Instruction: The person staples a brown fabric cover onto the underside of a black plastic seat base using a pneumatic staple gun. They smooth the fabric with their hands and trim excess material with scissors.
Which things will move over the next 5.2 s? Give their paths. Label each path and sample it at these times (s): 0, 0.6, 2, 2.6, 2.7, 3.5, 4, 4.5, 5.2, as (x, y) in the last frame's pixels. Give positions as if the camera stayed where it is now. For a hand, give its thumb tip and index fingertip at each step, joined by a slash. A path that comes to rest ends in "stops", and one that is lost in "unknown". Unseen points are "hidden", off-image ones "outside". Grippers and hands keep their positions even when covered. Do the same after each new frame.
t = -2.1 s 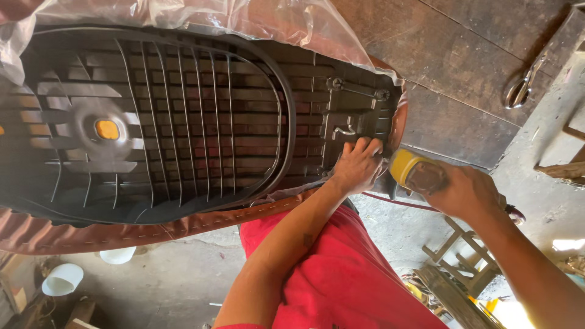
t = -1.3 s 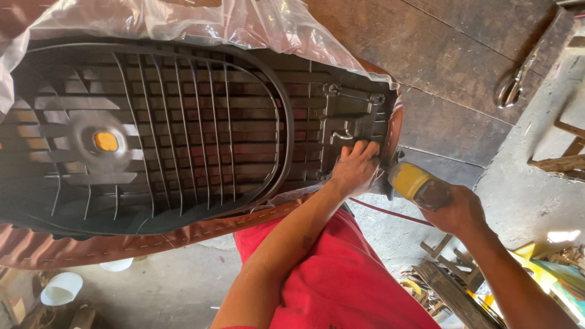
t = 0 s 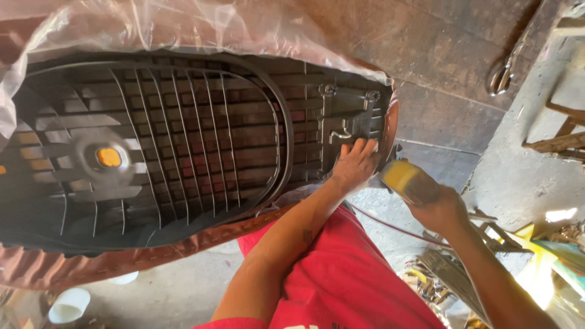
black plastic seat base with brown cover: (169, 149) (168, 150) (183, 151) (183, 152) (184, 153) (188, 155) (190, 156) (188, 156) (173, 146)
yellow pneumatic staple gun: (411, 185) (417, 190) (419, 184) (409, 180) (410, 178) (406, 186) (412, 184) (416, 186) (474, 176)
left hand: (369, 170)/(374, 158) (363, 168)/(376, 157) (352, 165)/(369, 163) (361, 165)/(365, 163) (359, 165)/(363, 165) (358, 168)/(365, 166) (359, 168)/(366, 164) (359, 167)/(364, 166) (354, 167)/(359, 155)
right hand: (405, 198)/(421, 191) (400, 205)/(416, 186) (402, 202)/(407, 191) (399, 200)/(405, 197) (399, 197)/(407, 191) (392, 203)/(403, 186) (399, 200)/(405, 190) (403, 204)/(404, 201) (460, 181)/(462, 184)

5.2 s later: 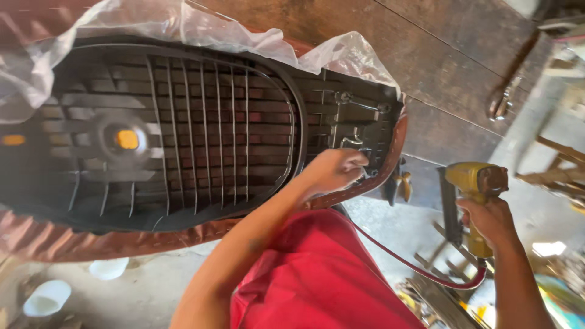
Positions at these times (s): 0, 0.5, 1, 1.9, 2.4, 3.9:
black plastic seat base with brown cover: (185, 139) (179, 126) (181, 119) (268, 34) (258, 24) (252, 33)
yellow pneumatic staple gun: (473, 194) (440, 159) stops
left hand: (362, 172)/(368, 161) (122, 247)/(84, 250) (181, 217)/(179, 203) (158, 42)/(156, 38) (157, 9)/outside (340, 187)/(328, 181)
right hand: (459, 198)/(461, 200) (420, 163)/(456, 146) (416, 93)/(410, 87) (393, 195)/(366, 178) (330, 208)/(310, 209) (347, 199)/(342, 190)

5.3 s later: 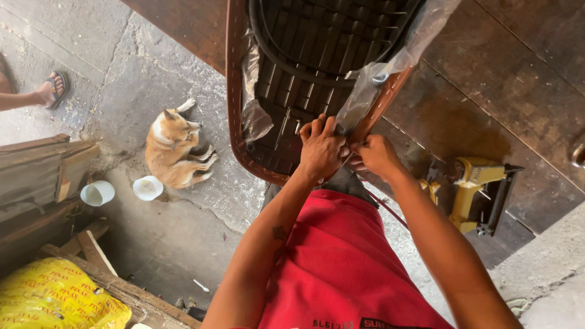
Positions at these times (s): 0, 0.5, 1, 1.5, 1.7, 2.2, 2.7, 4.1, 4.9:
black plastic seat base with brown cover: (327, 32) (332, 30) (336, 25) (335, 35) (338, 37) (344, 36) (361, 26) (372, 20) (371, 18)
yellow pneumatic staple gun: (477, 187) (477, 187) (477, 187) (477, 187) (477, 187) (475, 181) (425, 167) (384, 151) (376, 160)
left hand: (347, 150)/(344, 145) (349, 148)/(344, 143) (343, 149)/(342, 133) (340, 150)/(340, 146) (342, 154)/(338, 153) (342, 154)/(341, 151) (344, 158)/(345, 150) (347, 157)/(357, 148) (347, 156)/(348, 147)
right hand: (348, 141)/(344, 147) (348, 139)/(347, 141) (340, 138)/(340, 140) (353, 153)/(363, 140) (430, 175)/(443, 164) (450, 182)/(483, 165) (414, 180)/(418, 163) (384, 170)/(394, 151) (375, 181)/(393, 161)

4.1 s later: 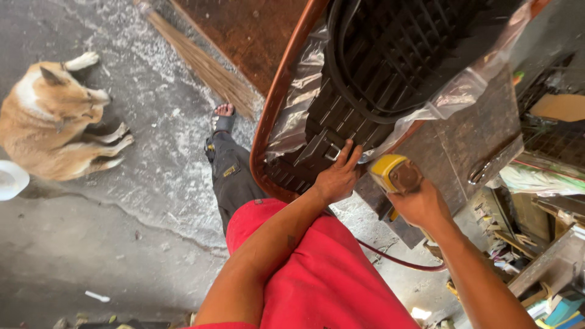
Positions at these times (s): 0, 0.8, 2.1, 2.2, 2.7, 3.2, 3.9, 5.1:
black plastic seat base with brown cover: (402, 57) (403, 55) (370, 63) (372, 61) (378, 61) (379, 60) (383, 59) (368, 85)
yellow pneumatic staple gun: (396, 177) (389, 184) (405, 215) (403, 210) (394, 200) (396, 212) (382, 206) (389, 228)
left hand: (356, 175)/(361, 166) (356, 175)/(353, 164) (350, 177)/(350, 174) (350, 176)/(349, 174) (359, 176)/(356, 173) (357, 176)/(353, 170) (355, 175)/(351, 171) (337, 206)/(333, 202)
right hand: (391, 192)/(398, 175) (385, 201)/(395, 183) (386, 223)/(392, 211) (388, 221)/(390, 211) (387, 211)/(395, 202) (383, 223)/(386, 212) (375, 219)/(383, 208) (369, 232)/(375, 221)

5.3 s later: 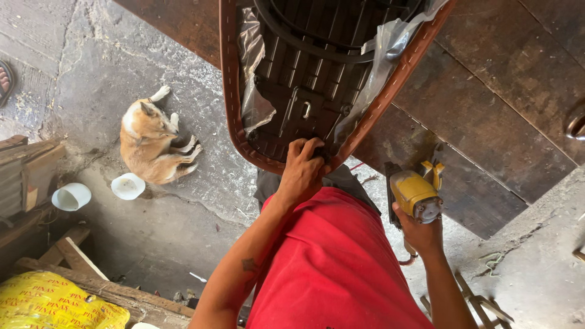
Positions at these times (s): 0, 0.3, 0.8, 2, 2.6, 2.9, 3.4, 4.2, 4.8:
black plastic seat base with brown cover: (331, 25) (333, 23) (351, 16) (375, 19) (360, 19) (330, 22) (325, 23) (347, 34) (359, 25)
yellow pneumatic staple gun: (414, 196) (412, 194) (392, 178) (372, 189) (401, 223) (400, 231) (401, 222) (408, 194) (406, 185)
left hand: (327, 169)/(322, 168) (326, 168)/(320, 168) (327, 174)/(328, 172) (332, 181)/(334, 177) (333, 178)/(342, 171) (358, 173)/(370, 157) (353, 169)/(349, 163) (354, 172)/(357, 161) (358, 168)/(360, 158)
right hand: (395, 206)/(410, 194) (392, 206)/(406, 194) (380, 194)/(381, 183) (360, 205)/(376, 198) (379, 233)/(387, 221) (379, 235)/(401, 229) (379, 228)/(393, 219) (390, 208)/(407, 193) (396, 205)/(410, 190)

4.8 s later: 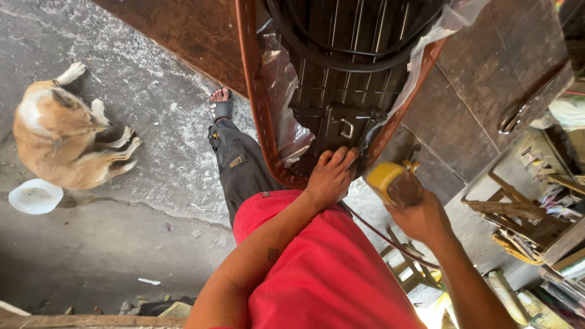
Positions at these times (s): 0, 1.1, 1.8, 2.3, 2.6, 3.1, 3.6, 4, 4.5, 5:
black plastic seat base with brown cover: (355, 27) (345, 28) (335, 31) (343, 34) (344, 40) (349, 31) (353, 37) (354, 27) (339, 19) (329, 18)
yellow pneumatic staple gun: (394, 186) (402, 205) (390, 210) (383, 201) (378, 198) (383, 201) (374, 200) (381, 197) (436, 219) (444, 170)
left hand: (352, 173)/(352, 162) (340, 180)/(340, 171) (338, 180)/(342, 169) (341, 182)/(339, 178) (339, 186)/(336, 182) (338, 183)/(340, 179) (339, 173)/(346, 174) (338, 170)/(349, 172) (331, 168)/(337, 167) (343, 187)/(348, 170)
right hand: (387, 205)/(396, 190) (384, 222)/(387, 205) (375, 222)/(380, 207) (368, 216)/(367, 206) (364, 211)/(369, 200) (366, 212)/(370, 213) (360, 215)/(364, 202) (362, 208)/(369, 209) (425, 221)/(424, 226) (430, 168)/(462, 161)

